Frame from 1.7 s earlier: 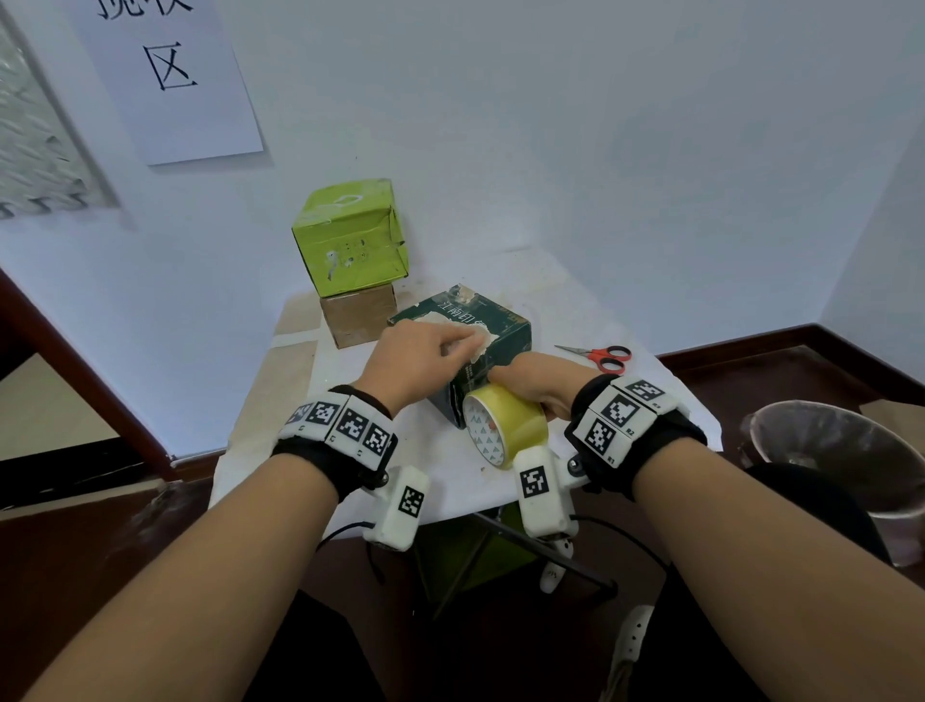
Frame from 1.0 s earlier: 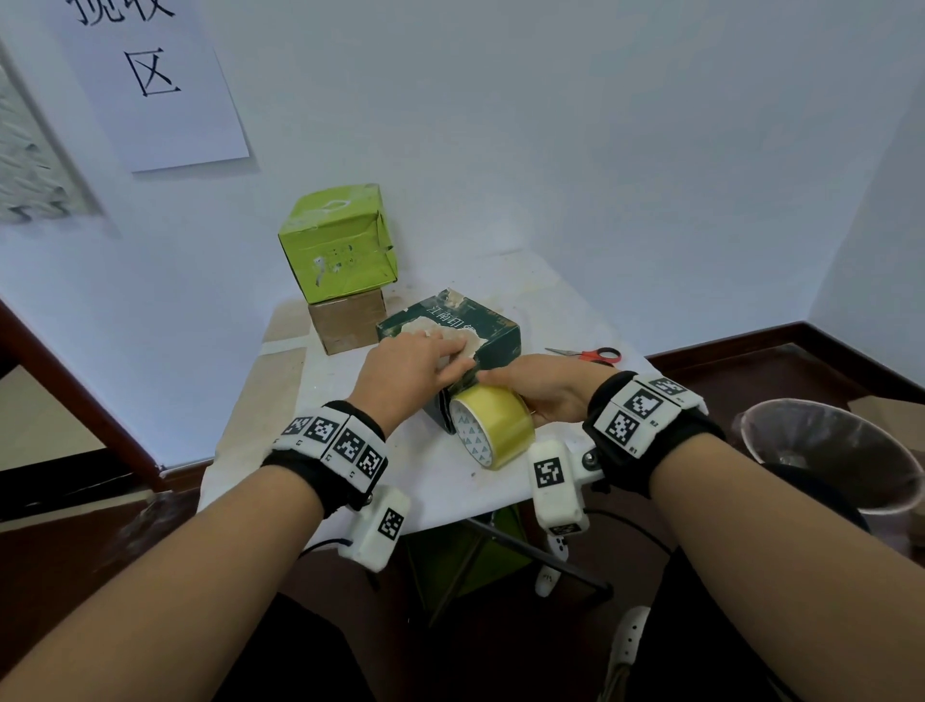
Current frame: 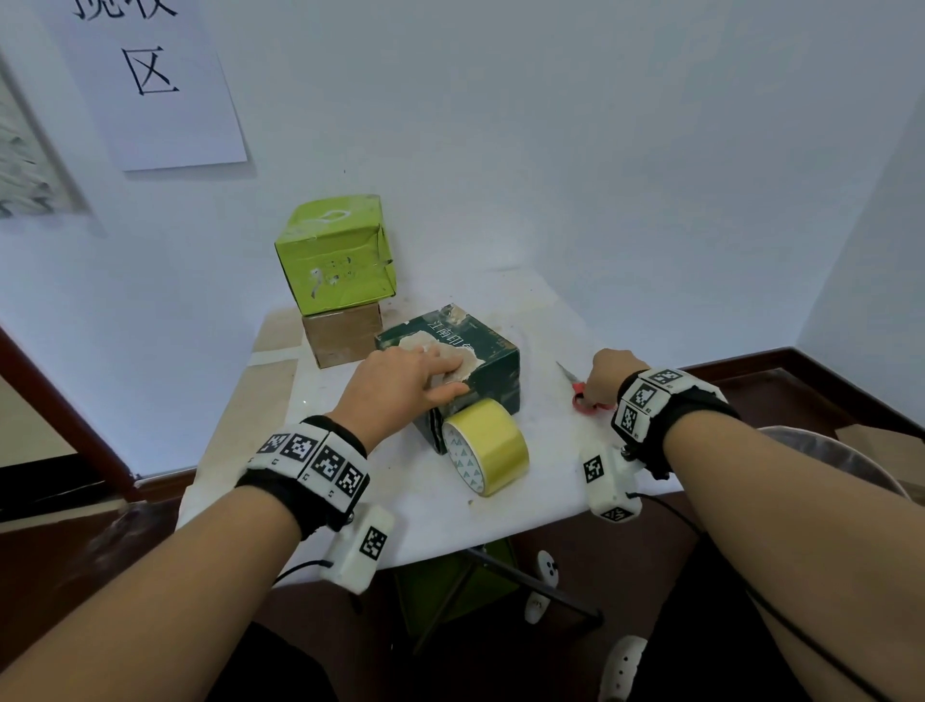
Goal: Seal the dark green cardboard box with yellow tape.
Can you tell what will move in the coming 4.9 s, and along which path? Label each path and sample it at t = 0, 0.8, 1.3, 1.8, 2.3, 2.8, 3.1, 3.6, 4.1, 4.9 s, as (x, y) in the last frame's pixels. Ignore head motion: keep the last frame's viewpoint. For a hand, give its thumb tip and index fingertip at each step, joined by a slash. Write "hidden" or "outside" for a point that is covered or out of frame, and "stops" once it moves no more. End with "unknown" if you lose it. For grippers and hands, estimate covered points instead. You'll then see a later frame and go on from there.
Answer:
yellow tape roll: (486, 447) (486, 447) (486, 447) (486, 447) (418, 446) (418, 453) (425, 453) stops
red-handled scissors: (580, 389) (467, 316) (466, 316) (458, 321) (448, 323) (440, 340) (441, 335) (444, 331) (445, 327) (498, 390)
left hand: (464, 382)/(463, 359) (458, 390)/(460, 352) (464, 371)/(469, 347) (412, 324)/(418, 335) (444, 391)/(425, 396) (435, 382)/(439, 397) (439, 385)/(438, 402) (438, 391)/(433, 406) stops
right hand: (583, 393)/(601, 390) (470, 333)/(461, 317) (465, 333)/(463, 327) (460, 337)/(462, 333) (452, 345)/(443, 334) (442, 358)/(439, 350) (441, 352)/(443, 345) (441, 349)/(446, 345) (448, 345)/(440, 338) (490, 404)/(509, 410)

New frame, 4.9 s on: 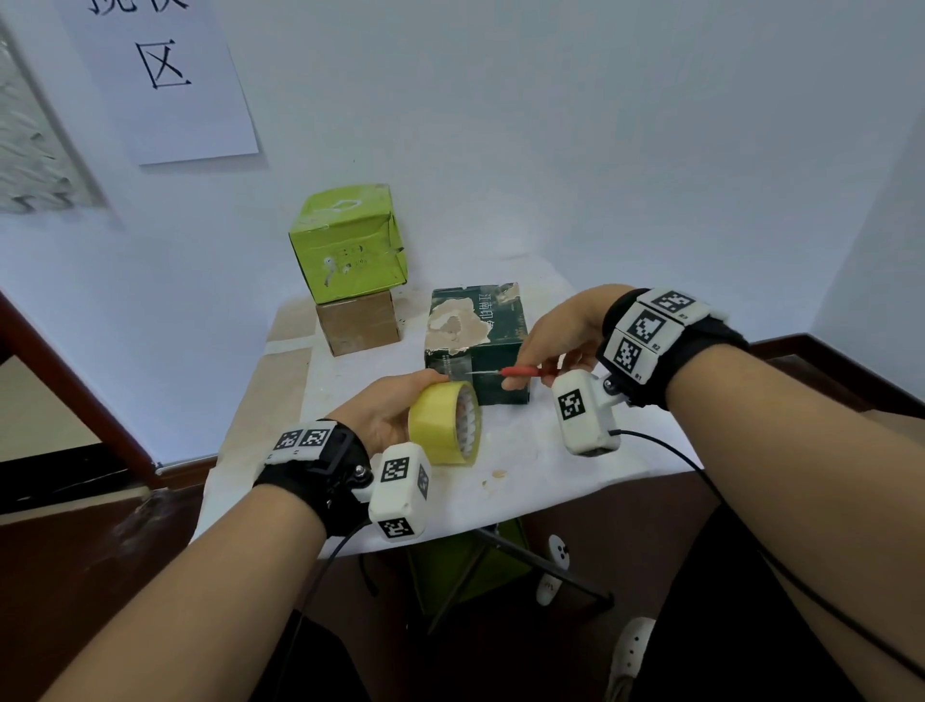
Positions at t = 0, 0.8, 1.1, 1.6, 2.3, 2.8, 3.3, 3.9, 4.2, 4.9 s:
yellow tape roll: (444, 423) (441, 419) (442, 420) (444, 421) (449, 422) (446, 424) (441, 433) (393, 408) (391, 407) (439, 266)
red-handled scissors: (510, 372) (491, 367) (478, 370) (481, 377) (585, 381) hidden hidden hidden hidden (592, 396)
left hand: (452, 382)/(448, 393) (452, 380)/(450, 391) (453, 380)/(452, 390) (453, 380)/(455, 388) (453, 380)/(453, 384) (455, 382)/(456, 388) (456, 390)/(458, 387) (404, 364)/(408, 363) (400, 363)/(404, 366) (439, 229)/(443, 228)
right hand: (502, 387)/(520, 394) (495, 389)/(502, 388) (479, 396)/(498, 391) (479, 398)/(503, 399) (580, 378)/(602, 385) (445, 330)/(435, 317) (435, 360)/(427, 328) (481, 361)/(437, 329) (460, 364)/(434, 329) (448, 240)/(443, 229)

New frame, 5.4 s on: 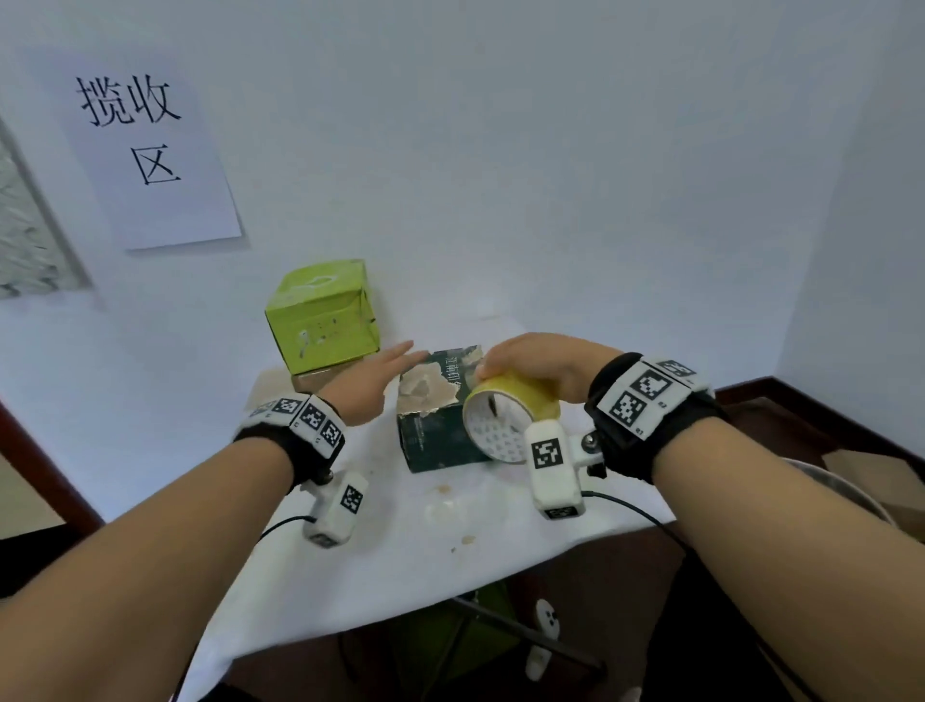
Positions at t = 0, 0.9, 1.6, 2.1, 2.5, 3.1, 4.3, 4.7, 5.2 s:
dark green cardboard box: (445, 408) (362, 449) (391, 418) (391, 418) (398, 423) stops
yellow tape roll: (509, 417) (500, 437) (499, 452) (499, 452) (499, 451) (503, 419) (457, 452) (441, 449) (451, 468)
left hand: (378, 396)/(421, 354) (407, 419)/(407, 409) (419, 417)/(418, 398) (406, 415)/(411, 393) (420, 413)/(424, 393) (419, 358)/(425, 344) (424, 355)/(417, 356) (409, 356)/(403, 357) (411, 360)/(404, 361)
right hand: (471, 375)/(477, 384) (478, 394)/(486, 396) (484, 405)/(490, 414) (479, 404)/(483, 414) (478, 403)/(481, 415) (482, 367)/(479, 375) (438, 413)/(448, 428) (430, 423)/(431, 431) (442, 421)/(440, 439)

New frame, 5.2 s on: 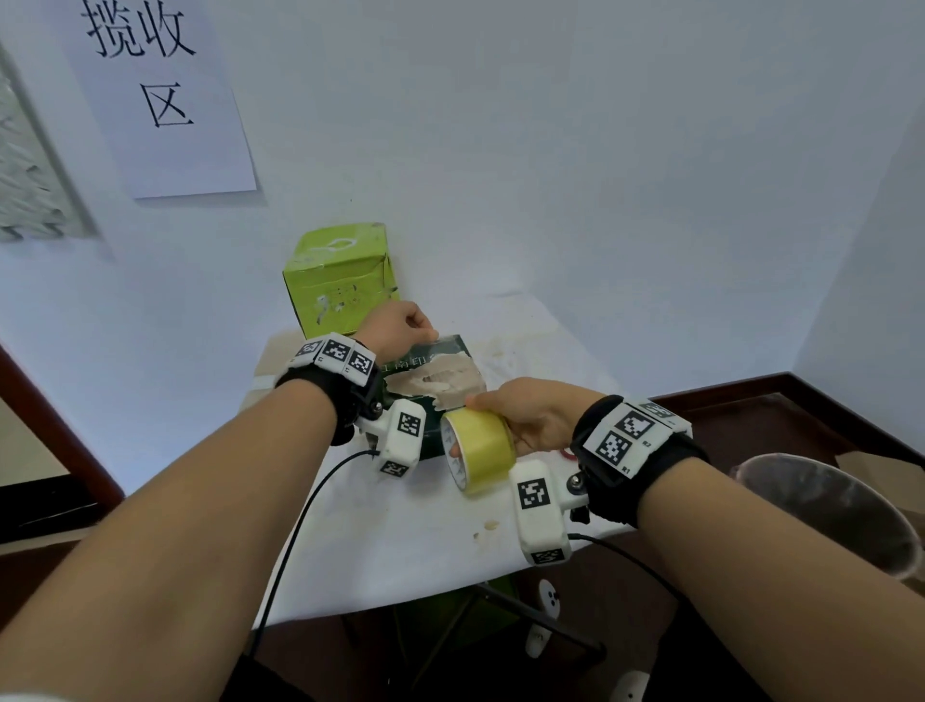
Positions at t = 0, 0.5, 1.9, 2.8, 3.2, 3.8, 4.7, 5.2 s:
dark green cardboard box: (426, 397) (426, 397) (426, 397) (426, 397) (426, 397) (428, 396) (450, 379) (450, 379)
yellow tape roll: (477, 450) (485, 452) (482, 465) (480, 466) (480, 466) (480, 466) (457, 451) (443, 458)
red-handled scissors: (580, 449) (580, 449) (580, 449) (580, 449) (565, 436) (505, 332) (476, 346) (482, 346)
left hand: (436, 334)/(429, 335) (444, 344)/(436, 342) (453, 370)/(466, 358) (468, 393)/(470, 373) (463, 385)/(464, 372) (459, 373)/(474, 369) (466, 406)/(470, 415) (457, 413)/(459, 432)
right hand: (470, 401)/(468, 420) (472, 401)/(471, 419) (473, 417)/(460, 435) (514, 383)/(517, 425) (575, 439)/(580, 433) (500, 350)/(496, 335) (475, 365)/(473, 355) (474, 365)/(477, 361)

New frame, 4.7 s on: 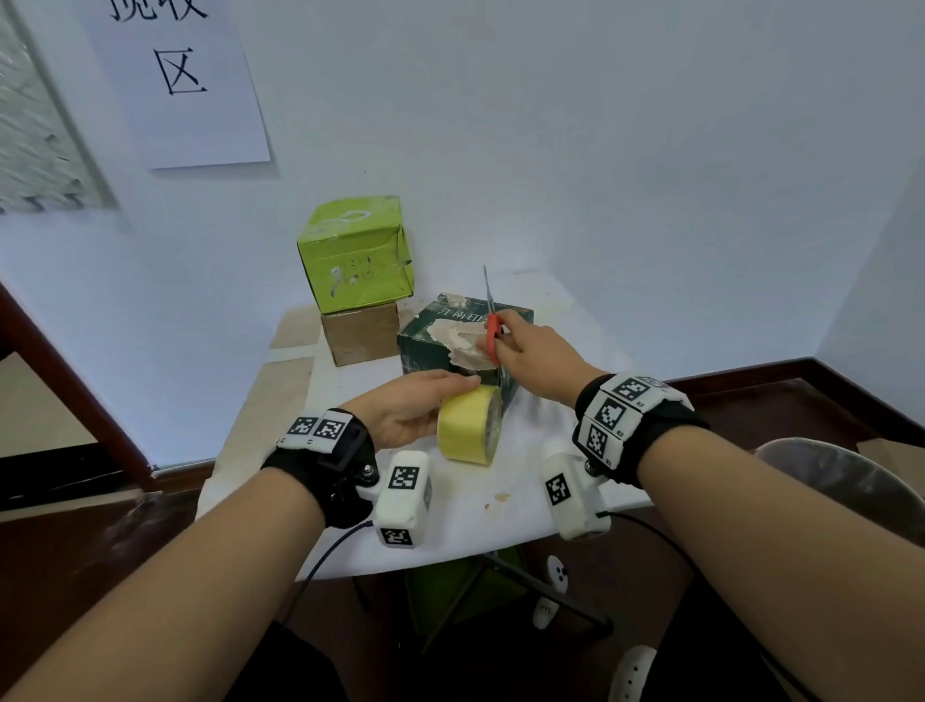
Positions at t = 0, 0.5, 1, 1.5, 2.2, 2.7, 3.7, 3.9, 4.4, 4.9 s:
yellow tape roll: (470, 424) (456, 430) (453, 432) (456, 428) (457, 427) (458, 423) (374, 394) stops
red-handled scissors: (491, 317) (498, 317) (499, 318) (502, 337) (506, 383) (495, 384) (565, 379) (556, 380) (554, 396) (554, 396)
left hand: (480, 379)/(484, 389) (470, 386)/(472, 405) (469, 388)/(470, 403) (465, 383)/(470, 394) (464, 384)/(470, 392) (466, 385)/(468, 395) (389, 386)/(405, 346) (408, 349)/(430, 315) (443, 361)/(452, 326) (479, 368)/(487, 346)
right hand: (489, 338)/(487, 329) (489, 339)/(491, 334) (490, 334)/(493, 335) (498, 339)/(494, 347) (493, 394)/(510, 409) (486, 400)/(499, 403) (565, 393)/(573, 397) (559, 387)/(566, 384) (505, 329)/(495, 324) (490, 344)/(491, 331)

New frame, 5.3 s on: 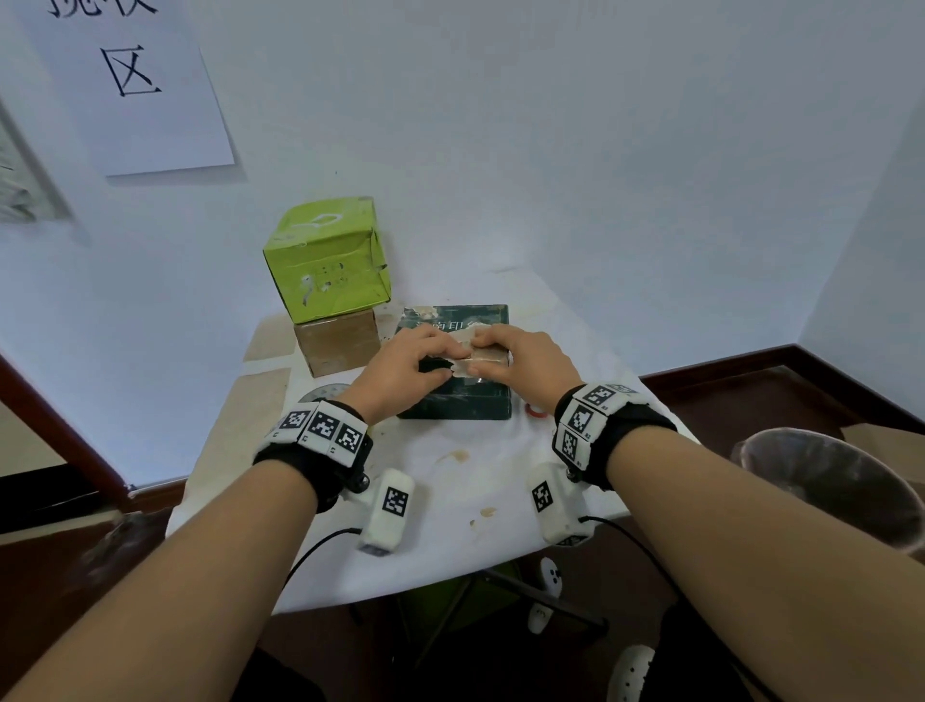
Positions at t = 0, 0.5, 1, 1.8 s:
dark green cardboard box: (454, 362) (453, 361) (453, 361) (463, 298)
left hand: (452, 373)/(468, 356) (476, 371)/(465, 359) (467, 366)/(467, 358) (442, 338)/(455, 312)
right hand: (469, 366)/(473, 340) (485, 369)/(474, 336) (506, 378)/(476, 341) (479, 315)/(491, 283)

